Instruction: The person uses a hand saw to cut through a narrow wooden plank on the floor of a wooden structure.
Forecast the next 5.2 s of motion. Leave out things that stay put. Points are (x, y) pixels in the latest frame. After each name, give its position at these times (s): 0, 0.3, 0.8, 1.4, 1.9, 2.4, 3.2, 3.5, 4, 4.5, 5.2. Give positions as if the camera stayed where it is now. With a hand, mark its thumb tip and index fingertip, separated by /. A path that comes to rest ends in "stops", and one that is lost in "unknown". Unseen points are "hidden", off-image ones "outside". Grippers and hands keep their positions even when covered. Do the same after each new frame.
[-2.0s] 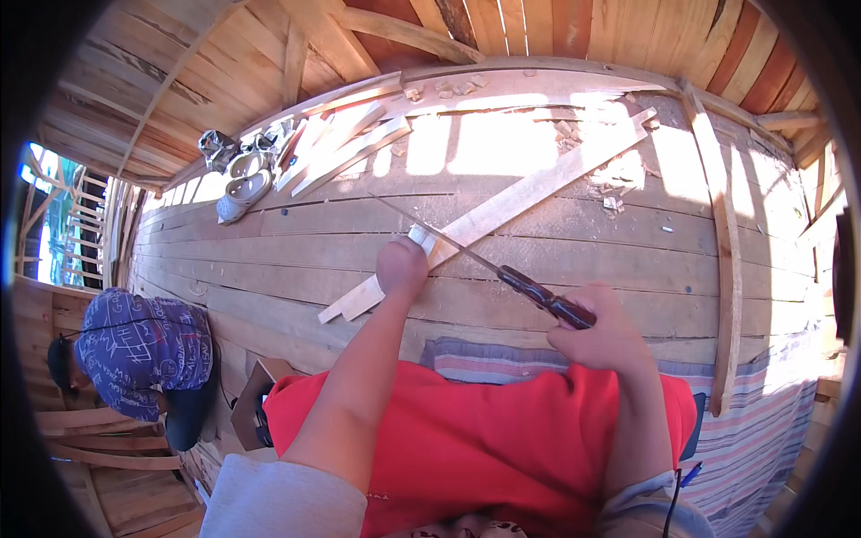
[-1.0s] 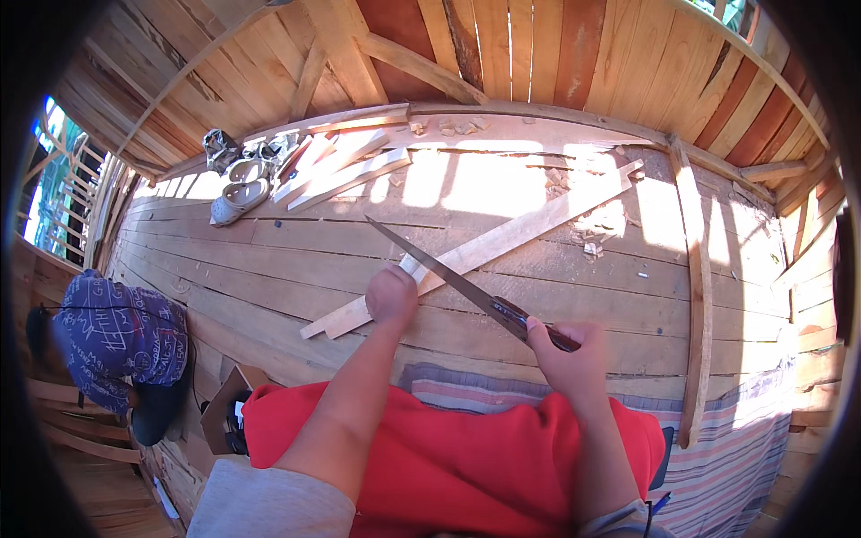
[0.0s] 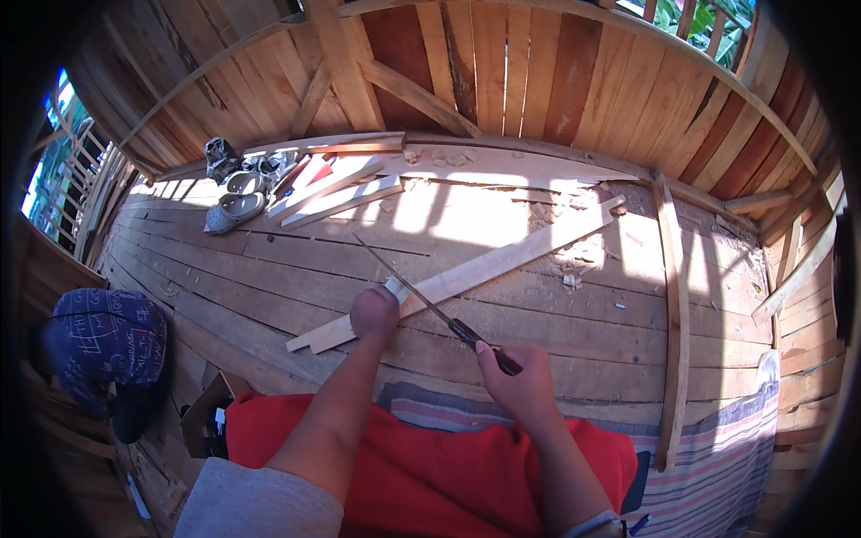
hand saw with dark brown handle: (444, 316) (442, 315) (442, 315) (459, 318) (449, 314) (426, 307) (431, 307) (455, 322) (459, 323) (471, 327) (425, 306)
left hand: (379, 284)/(380, 300) (379, 283)/(380, 300) (379, 282)/(380, 300) (382, 283)/(384, 301) (382, 285)/(384, 301) (381, 285)/(381, 302) (386, 284)/(386, 302) (382, 284)/(382, 303) (386, 285)/(386, 300) (377, 281)/(380, 298) (399, 314)/(380, 279)
right hand: (480, 349)/(499, 378) (480, 349)/(501, 379) (481, 349)/(500, 377) (506, 343)/(522, 375) (501, 341)/(512, 369) (461, 347)/(475, 375) (463, 344)/(476, 372) (503, 356)/(515, 387) (514, 356)/(527, 388) (526, 351)/(545, 382) (460, 339)/(477, 359)

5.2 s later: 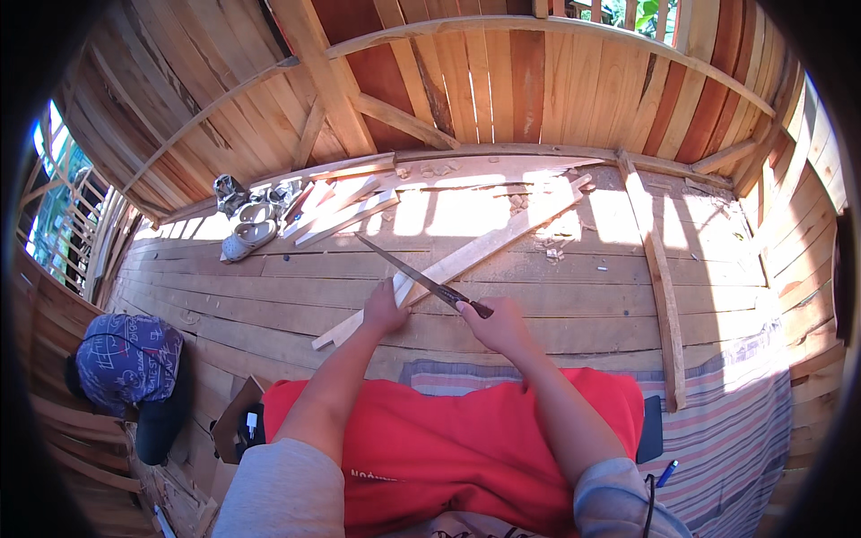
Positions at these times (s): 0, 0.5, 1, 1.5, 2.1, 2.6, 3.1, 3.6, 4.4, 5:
hand saw with dark brown handle: (430, 284) (427, 296) (428, 302) (423, 300) (429, 295) (433, 297) (423, 302) (432, 294) (437, 295) (427, 301)
right hand: (463, 307)/(481, 324) (467, 324)/(475, 334) (470, 335)/(477, 348) (467, 333)/(472, 346) (470, 314)/(475, 337) (467, 327)/(480, 353) (451, 345)/(468, 366) (475, 315)/(487, 341) (480, 313)/(486, 338) (455, 335)/(470, 357)

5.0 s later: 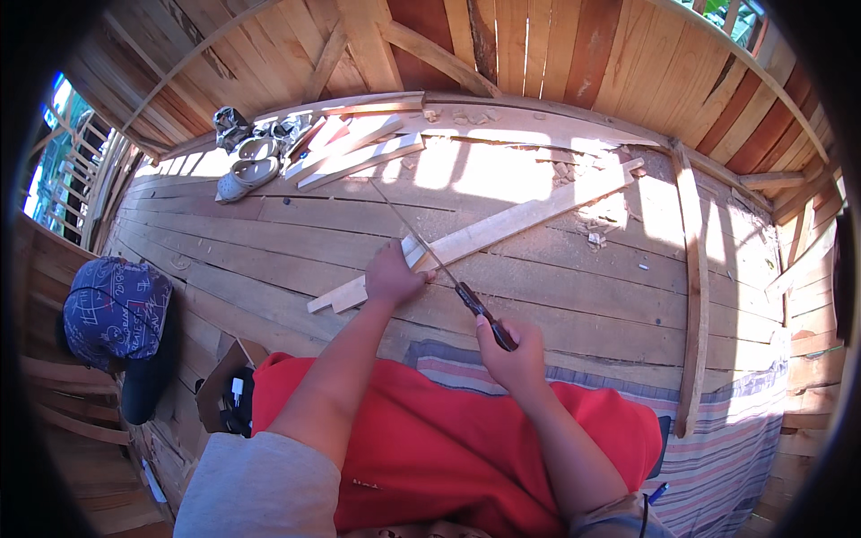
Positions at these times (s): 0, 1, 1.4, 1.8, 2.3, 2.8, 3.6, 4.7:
hand saw with dark brown handle: (451, 277) (476, 281) (475, 282) (472, 282) (461, 293) (472, 297) (472, 282) (495, 265)
short narrow pale wooden plank: (412, 252) (415, 250) (413, 249) (414, 250) (416, 248) (417, 251) (414, 250) (441, 242)
left hand: (431, 277)/(399, 253) (431, 275)/(401, 252) (430, 274)/(400, 249) (430, 275)/(400, 249) (435, 273)/(403, 248) (434, 273)/(405, 247) (432, 271)/(401, 247) (455, 253)/(432, 238)
right hand: (479, 323)/(492, 350) (527, 318)/(543, 351) (525, 313)/(536, 344) (526, 308)/(536, 334) (484, 334)/(499, 360) (508, 335)/(520, 370) (498, 329)/(516, 360) (534, 307)/(536, 332)

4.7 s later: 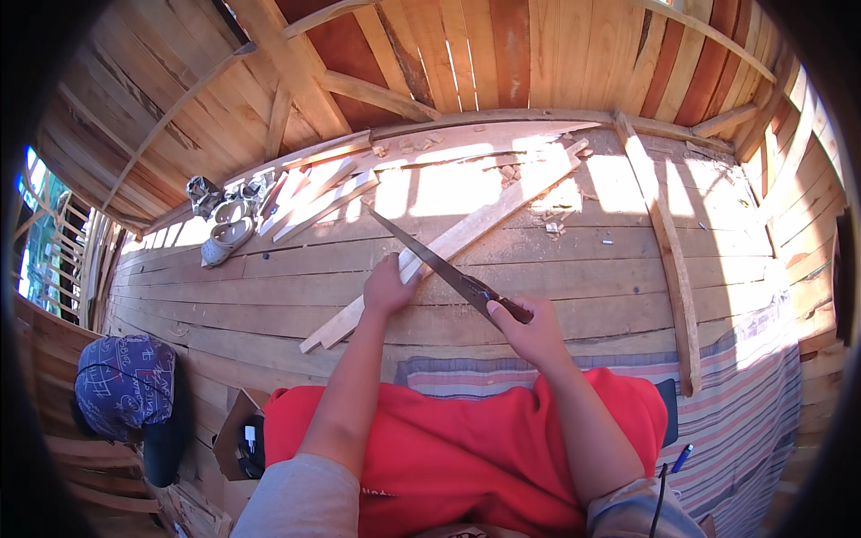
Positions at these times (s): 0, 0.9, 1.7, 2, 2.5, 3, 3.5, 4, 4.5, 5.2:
hand saw with dark brown handle: (451, 274) (433, 280) (416, 296) (420, 298) (424, 296) (417, 290) (456, 258) (424, 278) (410, 282) (404, 291)
short narrow pale wooden plank: (408, 266) (392, 271) (384, 298) (387, 292) (390, 295) (393, 295) (382, 280) stops
left hand: (422, 273)/(399, 264) (397, 269)/(387, 270) (369, 285)/(369, 291) (371, 286)/(370, 290) (368, 286)/(370, 294) (372, 275)/(366, 278) (389, 297)/(368, 268) (404, 297)/(377, 278) stops
right hand: (495, 304)/(505, 328) (480, 302)/(494, 321) (471, 318)/(483, 321) (468, 322)/(488, 333) (483, 301)/(498, 322) (480, 302)/(487, 331) (504, 279)/(508, 312) (468, 299)/(472, 327) (451, 303)/(454, 328) (440, 327)/(459, 347)

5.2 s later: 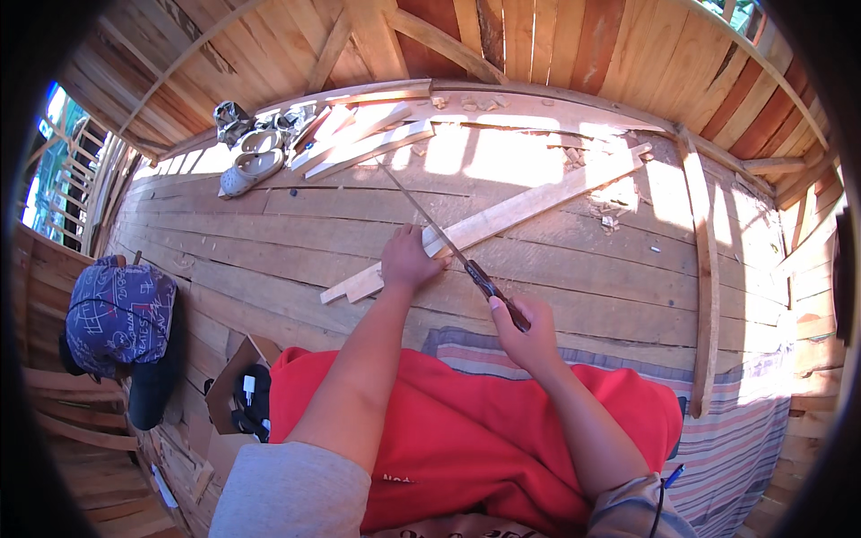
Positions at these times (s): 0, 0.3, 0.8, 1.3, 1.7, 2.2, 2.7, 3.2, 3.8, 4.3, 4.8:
hand saw with dark brown handle: (460, 256) (465, 253) (466, 263) (487, 280) (492, 271) (484, 270) (479, 265) (461, 269) (491, 238) (490, 238) (505, 236)
right hand: (493, 301)/(507, 325) (501, 284)/(505, 313) (498, 317)/(510, 344) (526, 324)/(537, 352) (533, 305)/(543, 339) (519, 314)/(532, 344) (514, 307)/(525, 338) (470, 323)/(483, 348) (540, 256)/(541, 287) (521, 291)/(540, 303) (550, 290)/(556, 295)

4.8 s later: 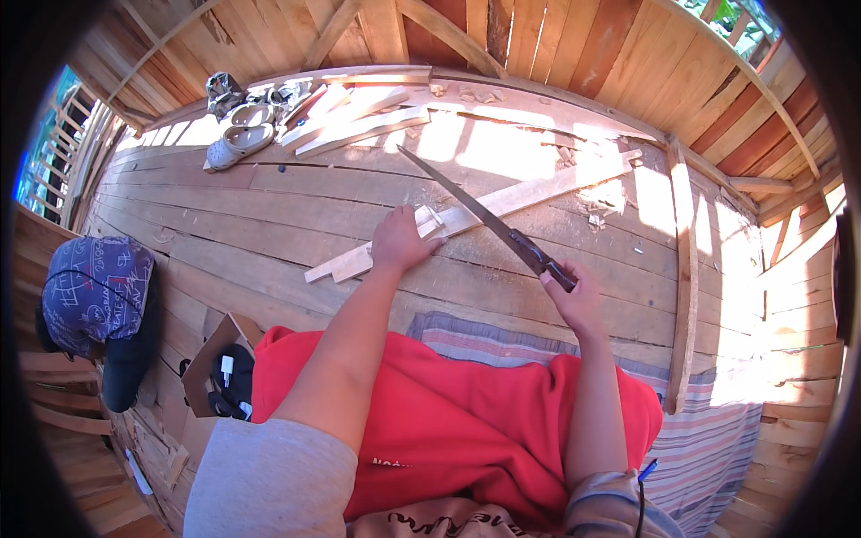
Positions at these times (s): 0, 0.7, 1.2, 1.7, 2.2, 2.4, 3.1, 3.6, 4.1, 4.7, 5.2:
hand saw with dark brown handle: (498, 226) (543, 240) (545, 218) (479, 233) (475, 241) (474, 255) (474, 233) (487, 248) (500, 266) (489, 250) (479, 249)
right hand: (539, 282)/(544, 287) (599, 267)/(620, 286) (585, 262)/(590, 284) (499, 272)/(513, 304) (501, 279)/(513, 314) (498, 301)/(515, 333) (504, 272)/(510, 307) (516, 291)/(523, 325) (525, 319)/(545, 350) (515, 296)/(530, 328) (504, 293)/(519, 321)

